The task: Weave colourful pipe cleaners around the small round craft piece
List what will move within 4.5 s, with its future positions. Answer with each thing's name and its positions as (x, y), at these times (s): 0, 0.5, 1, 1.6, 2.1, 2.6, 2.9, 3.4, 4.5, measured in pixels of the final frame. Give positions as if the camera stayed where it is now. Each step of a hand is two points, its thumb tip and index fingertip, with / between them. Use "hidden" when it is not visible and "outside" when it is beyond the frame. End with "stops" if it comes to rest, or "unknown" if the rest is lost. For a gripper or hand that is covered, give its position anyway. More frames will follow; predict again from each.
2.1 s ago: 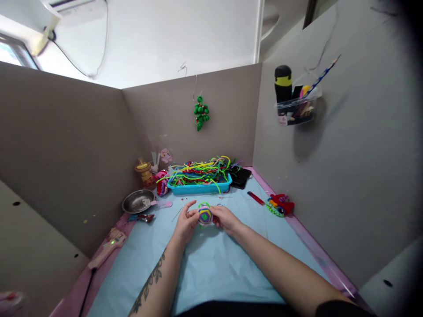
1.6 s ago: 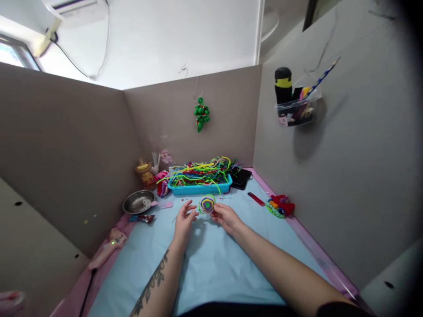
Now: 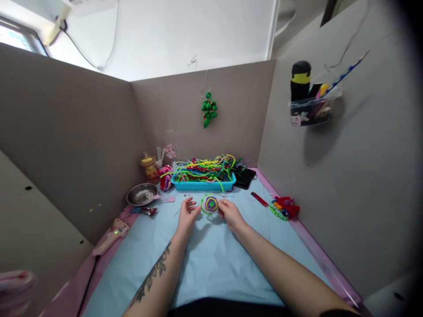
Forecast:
round multicoloured woven craft piece: (211, 205) (202, 204) (193, 198) (195, 205) (190, 200) (184, 195) (181, 192) (188, 196) (200, 200)
yellow pipe cleaner: hidden hidden hidden hidden hidden (199, 132) (192, 162) (205, 202) (212, 205)
left hand: (201, 206)/(194, 198) (201, 206)/(197, 200) (190, 201)/(189, 199) (189, 205)/(191, 206) unknown
right hand: (217, 200)/(218, 208) (218, 199)/(218, 198) (222, 175)/(224, 176) (198, 159)/(198, 161) (197, 161)/(195, 162) (207, 136)/(205, 137) (202, 162)/(202, 166) (211, 201)/(209, 204) (215, 204)/(210, 205)

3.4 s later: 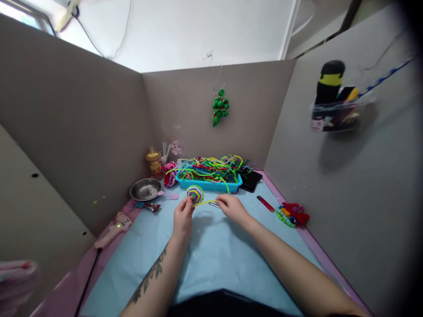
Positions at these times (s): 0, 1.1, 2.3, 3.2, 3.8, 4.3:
round multicoloured woven craft piece: (194, 195) (206, 200) (209, 204) stops
yellow pipe cleaner: (210, 203) (218, 206) hidden hidden (249, 231) (248, 229)
left hand: (191, 199)/(192, 196) (205, 206)/(201, 198) (210, 211)/(204, 202) stops

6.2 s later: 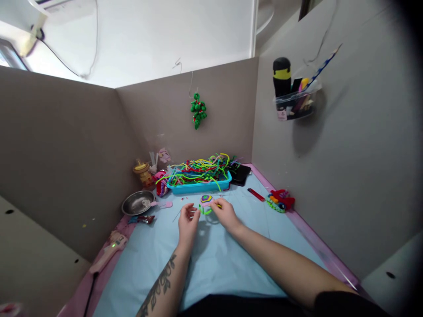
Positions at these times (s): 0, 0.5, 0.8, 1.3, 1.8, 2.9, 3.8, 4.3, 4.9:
yellow pipe cleaner: (219, 206) (243, 229) (241, 228) (241, 226) (241, 225) (237, 223) (239, 212) (238, 211) (239, 208)
right hand: (212, 203)/(211, 207) (208, 209)/(204, 210) (207, 211)/(203, 212) (209, 210)/(206, 210) (208, 212)/(204, 211) stops

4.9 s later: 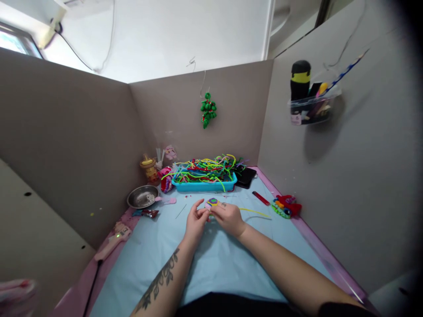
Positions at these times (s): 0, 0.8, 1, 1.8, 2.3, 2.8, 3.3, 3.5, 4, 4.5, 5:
round multicoloured woven craft piece: (211, 204) (209, 204) (210, 204) (207, 201) (209, 201) (208, 201) (204, 202) (203, 203) (194, 202) (177, 198) (186, 198)
yellow pipe cleaner: (244, 210) (242, 215) (241, 215) (245, 221) (232, 216) (220, 211) (209, 207) (208, 208) (209, 207) (209, 194) (213, 181)
left hand: (211, 211)/(204, 200) (210, 212)/(208, 206) (209, 211)/(207, 206) (203, 208)/(201, 202) (205, 207)/(202, 200) (202, 206)/(194, 199) (204, 205)/(191, 197) (203, 205)/(191, 197) (191, 202)/(185, 197) (171, 200)/(167, 198) (180, 200)/(176, 196)
right hand: (211, 211)/(210, 211) (215, 213)/(210, 210) (215, 213)/(210, 210) (215, 210)/(213, 208) (213, 205)/(213, 207) (214, 204)/(214, 206) (212, 207)/(211, 209) (210, 210)/(209, 212) (216, 208)/(213, 209) (229, 196)/(225, 197) (239, 184)/(236, 186)

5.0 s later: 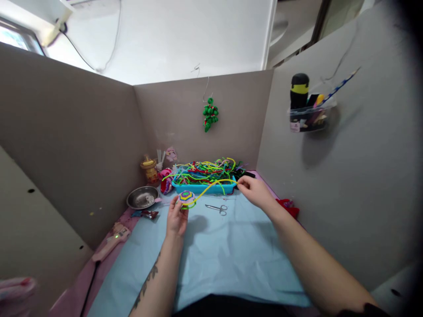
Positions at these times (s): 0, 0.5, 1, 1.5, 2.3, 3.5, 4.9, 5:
round multicoloured woven craft piece: (187, 199) (194, 202) (199, 205) (196, 203) (193, 202) (198, 202) stops
yellow pipe cleaner: (214, 183) (213, 191) (219, 193) (215, 198) (212, 195) (196, 201) (192, 210) (190, 211)
left hand: (181, 201)/(177, 197) (189, 203)/(186, 199) (201, 207)/(197, 198) (198, 205)/(190, 196) (194, 204)/(184, 195) (199, 205)/(191, 196) (203, 207)/(193, 197) (203, 207)/(193, 197)
right hand: (239, 187)/(236, 189) (204, 205)/(203, 205) (204, 207)/(204, 207) (211, 202)/(212, 203) (212, 201)/(214, 201) (206, 205)/(206, 205) stops

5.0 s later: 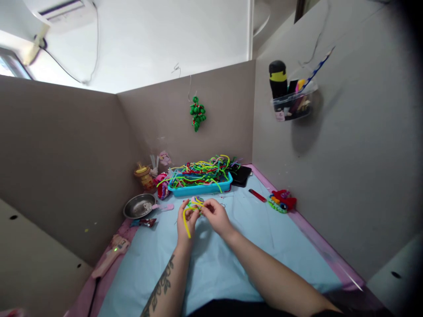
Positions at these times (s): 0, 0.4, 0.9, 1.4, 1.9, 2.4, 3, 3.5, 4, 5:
yellow pipe cleaner: (185, 216) (198, 220) (197, 225) (218, 207) (194, 227) (195, 226) (212, 219) (207, 227) (223, 199) (225, 198)
right hand: (202, 207)/(203, 209) (202, 209)/(200, 209) (202, 209)/(201, 210) (205, 211)/(201, 212) (202, 213)/(198, 216) (202, 213)/(201, 215) (203, 214)/(201, 215) (199, 215)/(191, 211) (218, 195)/(212, 192) (219, 193)/(214, 193)

